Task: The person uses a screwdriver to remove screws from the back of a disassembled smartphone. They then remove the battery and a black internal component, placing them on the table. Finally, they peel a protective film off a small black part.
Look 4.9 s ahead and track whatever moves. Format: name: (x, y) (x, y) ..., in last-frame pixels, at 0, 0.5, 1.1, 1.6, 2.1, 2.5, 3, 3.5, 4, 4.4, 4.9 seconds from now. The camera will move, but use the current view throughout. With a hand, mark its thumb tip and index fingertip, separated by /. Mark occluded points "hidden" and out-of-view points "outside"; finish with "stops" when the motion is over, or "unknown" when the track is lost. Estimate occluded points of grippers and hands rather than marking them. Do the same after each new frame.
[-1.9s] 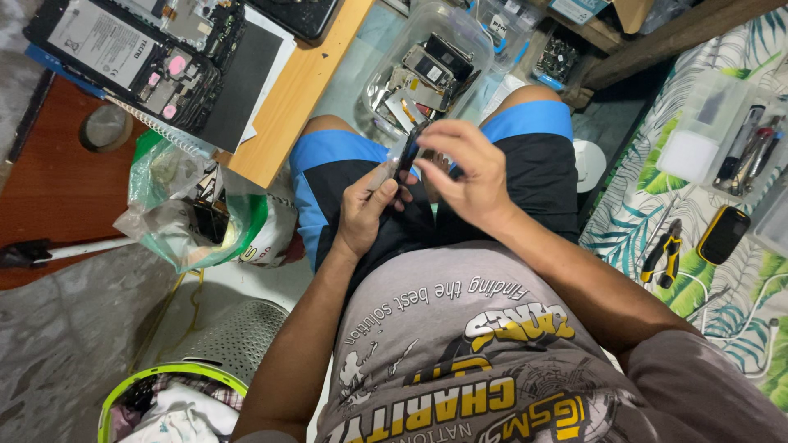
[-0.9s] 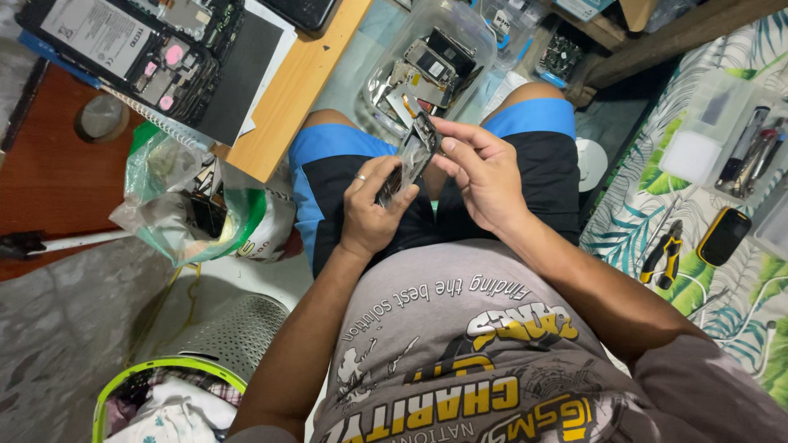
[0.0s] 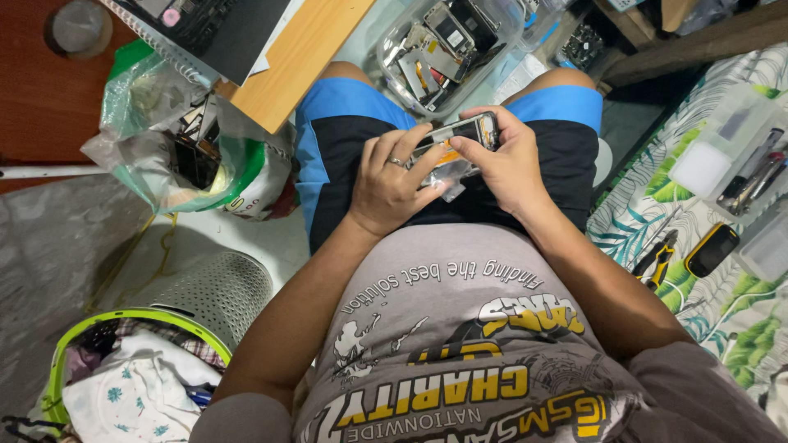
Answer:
black smartphone display assembly: (451, 148) (450, 116) (426, 105) (443, 126) (400, 154) (391, 124) (385, 122) (383, 114) (389, 121) (390, 125) (390, 127)
left hand: (447, 184)/(441, 144) (420, 143)/(405, 124) (418, 131)/(429, 127) (415, 150)/(431, 145) (406, 124)/(437, 120) (370, 84)/(428, 95) (364, 81)/(424, 92) (362, 72)/(419, 80) (368, 85)/(422, 95) (367, 89)/(422, 99) (371, 90)/(421, 105)
right hand: (458, 140)/(465, 119) (469, 130)/(475, 116) (427, 175)/(437, 126) (471, 136)/(464, 112) (429, 100)/(413, 68) outside outside unknown

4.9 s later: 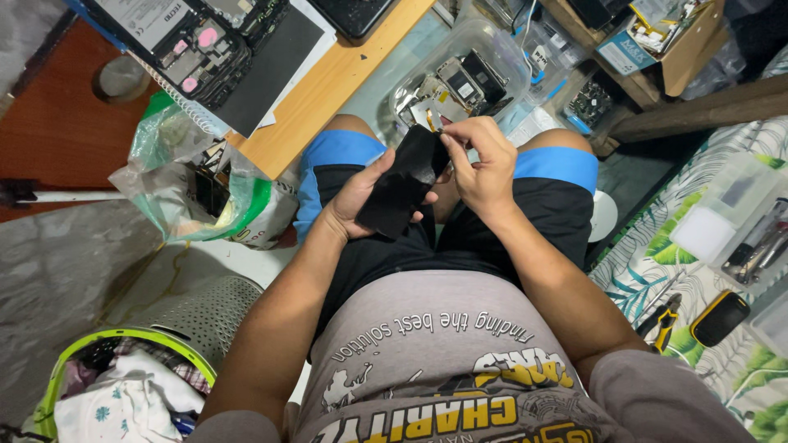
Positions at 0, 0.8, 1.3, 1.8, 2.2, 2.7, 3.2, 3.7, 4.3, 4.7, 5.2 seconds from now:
black smartphone display assembly: (404, 181) (406, 183) (406, 186) (406, 192) (404, 189) (405, 193) (420, 204) (422, 214) stops
small thin metal blade: (438, 132) (440, 133) (441, 137) (439, 141) (437, 140) (440, 140) (437, 160) (431, 189) (428, 188) (449, 190) (444, 199)
left hand: (388, 147)/(434, 162) (390, 151)/(436, 157) (396, 156)/(437, 162) (399, 167)/(434, 165) (395, 163)/(433, 159) (394, 164)/(432, 173) (414, 188)/(395, 155) (441, 233)/(414, 192) (449, 231)/(422, 186) (439, 217)/(416, 184) (438, 216)/(423, 187)
right hand: (445, 136)/(449, 129) (448, 137)/(447, 129) (453, 138)/(449, 133) (452, 144)/(448, 138) (446, 146)/(446, 139) (447, 147)/(447, 142) (447, 164)/(446, 161) (439, 196)/(437, 193) (436, 194)/(433, 191) (446, 192)/(450, 189) (441, 202)/(444, 195)

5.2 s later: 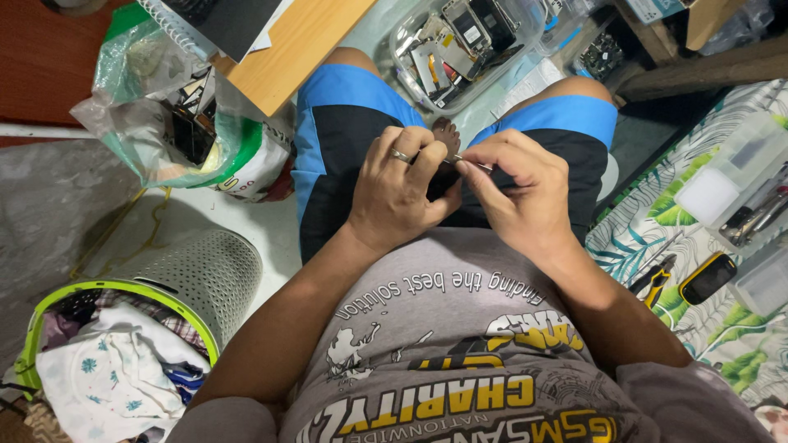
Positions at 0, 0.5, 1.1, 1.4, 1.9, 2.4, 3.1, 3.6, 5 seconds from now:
small thin metal blade: (465, 161) (463, 159) (456, 152) (454, 152) (458, 164) (451, 161) (453, 155) (449, 155) (446, 154)
left hand: (455, 181)/(442, 148) (456, 184)/(450, 149) (454, 183)/(449, 151) (452, 181)/(444, 154) (455, 177)/(440, 152) (446, 175)/(433, 151) (447, 177)/(440, 148) (439, 176)/(440, 154) (447, 168)/(435, 148)

